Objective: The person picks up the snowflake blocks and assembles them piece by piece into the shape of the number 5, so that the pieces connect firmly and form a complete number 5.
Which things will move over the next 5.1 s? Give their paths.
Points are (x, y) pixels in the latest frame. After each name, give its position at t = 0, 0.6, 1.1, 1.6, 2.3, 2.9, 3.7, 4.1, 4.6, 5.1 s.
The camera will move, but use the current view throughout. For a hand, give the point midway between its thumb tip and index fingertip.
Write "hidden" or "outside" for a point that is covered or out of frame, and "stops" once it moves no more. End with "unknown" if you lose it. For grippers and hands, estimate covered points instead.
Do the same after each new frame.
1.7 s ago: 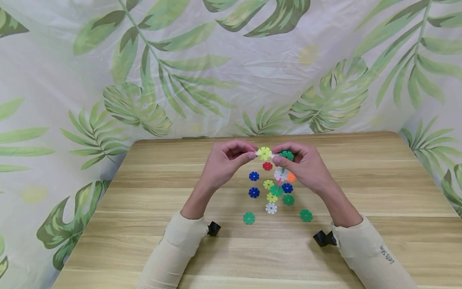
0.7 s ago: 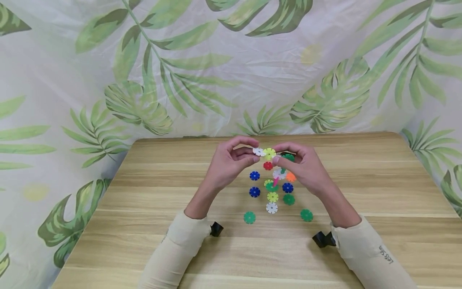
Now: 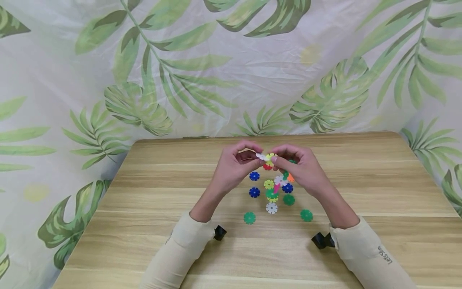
multicolored snowflake block assembly: (270, 159) (281, 152) (281, 152) (280, 152) (279, 153) stops
blue snowflake block: (254, 192) (254, 192) (254, 192) (255, 192) (253, 193) (249, 162) (256, 151) stops
left hand: (254, 156) (248, 155) (247, 175) (248, 186) (248, 190) (242, 161) (243, 150) (246, 152) (248, 153) (246, 150)
right hand: (262, 157) (271, 151) (272, 150) (272, 150) (270, 153) (270, 153) (268, 154) stops

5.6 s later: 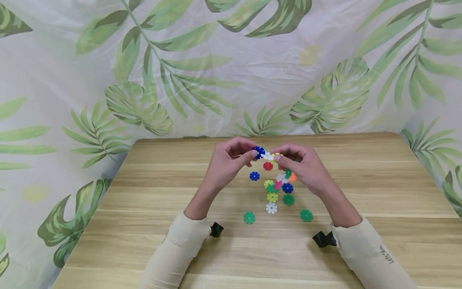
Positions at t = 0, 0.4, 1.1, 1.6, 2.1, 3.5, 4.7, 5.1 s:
multicolored snowflake block assembly: (274, 157) (274, 158) (268, 163) (267, 167) (271, 169) (263, 136) (253, 136) (245, 131)
blue snowflake block: (258, 153) (259, 153) (258, 152) (260, 154) (264, 157) (245, 144) (250, 153) (246, 148)
left hand: (248, 151) (248, 151) (247, 150) (249, 152) (252, 155) (237, 144) (241, 153) (237, 148)
right hand: (265, 157) (264, 157) (260, 159) (259, 161) (260, 160) (271, 148) (281, 141) (277, 155)

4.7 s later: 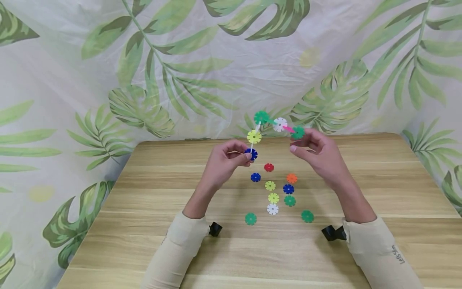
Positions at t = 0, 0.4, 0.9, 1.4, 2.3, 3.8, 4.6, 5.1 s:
multicolored snowflake block assembly: (253, 137) (245, 132) (244, 133) (243, 132) (247, 133) (253, 134) (255, 134) (257, 135)
orange snowflake block: (292, 178) (292, 178) (292, 178) (289, 178) (286, 157) (270, 151) stops
right hand: (282, 142) (278, 156) (283, 167) (280, 177) (278, 157) (262, 151) (264, 152) (263, 155)

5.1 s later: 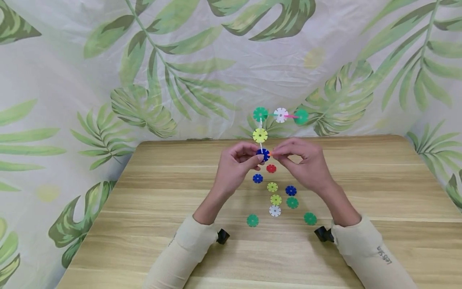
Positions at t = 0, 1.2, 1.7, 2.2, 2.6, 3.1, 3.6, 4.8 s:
multicolored snowflake block assembly: (260, 136) (262, 138) (259, 137) (250, 143) (250, 144) (241, 138) stops
blue snowflake block: (263, 155) (263, 158) (263, 156) (263, 158) (262, 157) (253, 151) stops
orange snowflake block: (273, 154) (273, 158) (273, 156) (271, 157) (271, 157) (263, 150) stops
right hand: (266, 157) (269, 158) (267, 155) (265, 156) (264, 156) (271, 157) (279, 172) (281, 190)

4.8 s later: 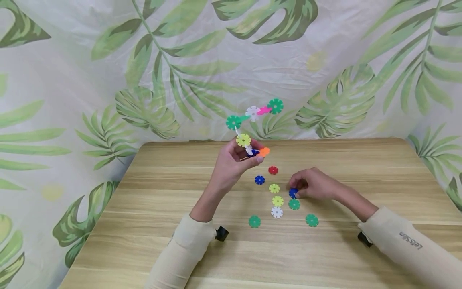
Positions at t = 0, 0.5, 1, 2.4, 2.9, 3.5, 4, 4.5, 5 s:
multicolored snowflake block assembly: (243, 140) (246, 140) (249, 143) (252, 142) (253, 143) (248, 144) (248, 145) (251, 149) (252, 153)
blue snowflake block: (254, 152) (254, 153) (257, 154) (259, 155) (259, 156) (259, 156) (263, 158) (270, 159) (270, 160)
orange snowflake block: (264, 152) (265, 152) (267, 155) (269, 155) (270, 157) (267, 155) (271, 153) (275, 153) (275, 154)
blue snowflake block: (294, 193) (291, 173) (289, 155) (279, 152) (277, 152) (275, 150) (279, 148) stops
left hand: (252, 153) (253, 153) (257, 154) (256, 153) (256, 155) (255, 155) (255, 152) (247, 145) (236, 138)
right hand: (283, 192) (283, 172) (282, 155) (270, 152) (269, 152) (269, 149) (272, 148) stops

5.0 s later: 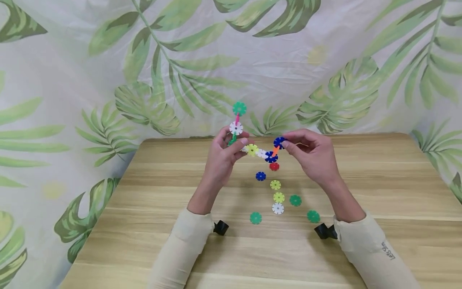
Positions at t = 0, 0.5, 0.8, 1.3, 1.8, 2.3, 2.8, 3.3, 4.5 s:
multicolored snowflake block assembly: (252, 149) (251, 150) (253, 150) (253, 153) (256, 149) (251, 153) (247, 159) (243, 157) (236, 153)
blue snowflake block: (271, 157) (270, 156) (273, 156) (272, 158) (272, 156) (269, 159) (265, 165) (261, 165) (251, 162)
orange snowflake block: (276, 150) (275, 150) (277, 150) (277, 151) (276, 149) (271, 152) (266, 157) hidden hidden
blue snowflake block: (279, 143) (279, 143) (281, 142) (280, 143) (280, 142) (275, 144) (269, 149) (266, 150) (258, 146)
left hand: (236, 134) (235, 135) (233, 133) (223, 126) (240, 136) (258, 145) (257, 148) (254, 149) (246, 144)
right hand: (275, 142) (275, 141) (276, 140) (275, 141) (276, 139) (271, 141) (264, 147) (263, 148) (264, 185)

